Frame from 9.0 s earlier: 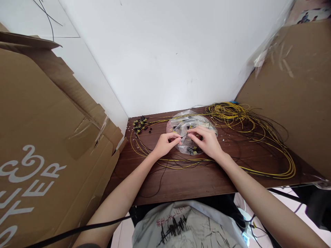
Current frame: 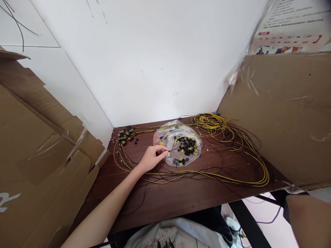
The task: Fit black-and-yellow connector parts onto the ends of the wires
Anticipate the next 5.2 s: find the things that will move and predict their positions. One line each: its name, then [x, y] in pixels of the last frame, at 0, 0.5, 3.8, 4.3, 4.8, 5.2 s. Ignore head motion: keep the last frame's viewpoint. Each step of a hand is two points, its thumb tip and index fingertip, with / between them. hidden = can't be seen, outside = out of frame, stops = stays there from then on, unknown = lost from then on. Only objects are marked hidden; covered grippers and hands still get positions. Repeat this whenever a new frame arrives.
thin black wire: [172, 149] [172, 149] [168, 144] [168, 146] [169, 145] [175, 139]
small black connector sleeve: [169, 151] [169, 151] [171, 142] [171, 143] [172, 143] [173, 140]

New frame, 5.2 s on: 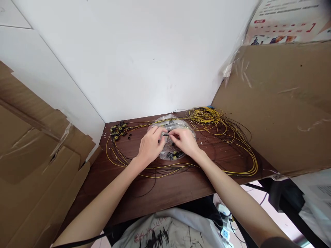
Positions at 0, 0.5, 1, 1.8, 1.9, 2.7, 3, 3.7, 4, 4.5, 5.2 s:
left hand: [163, 137]/[167, 134] [164, 140]/[166, 137] [165, 141]/[167, 140] [164, 139]/[165, 139] [164, 140]/[165, 139] [166, 140]/[165, 140] [165, 140]/[166, 139] [167, 142]/[168, 137] [164, 141]/[167, 138] [164, 138]/[165, 136] [165, 141]/[163, 141]

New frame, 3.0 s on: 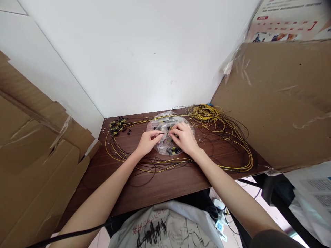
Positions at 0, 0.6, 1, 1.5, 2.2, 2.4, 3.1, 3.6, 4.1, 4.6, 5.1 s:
left hand: [164, 136]/[165, 135] [166, 138]/[167, 133] [163, 137]/[166, 133] [163, 134]/[164, 132] [165, 136]/[162, 137] [164, 136]/[162, 137] [165, 136]/[165, 136] [165, 136]/[164, 137] [165, 137]/[164, 138] [165, 137]/[165, 140] [163, 135]/[163, 142]

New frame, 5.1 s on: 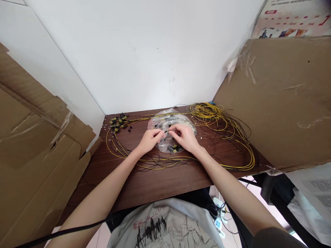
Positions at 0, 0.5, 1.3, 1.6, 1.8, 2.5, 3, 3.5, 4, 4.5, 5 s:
left hand: [165, 132]/[164, 140] [167, 135]/[166, 137] [166, 134]/[166, 136] [166, 134]/[166, 137] [166, 134]/[166, 136] [166, 134]/[165, 135] [166, 134]/[164, 136] [166, 135]/[165, 137] [166, 135]/[165, 137] [166, 135]/[165, 136] [163, 129]/[165, 130]

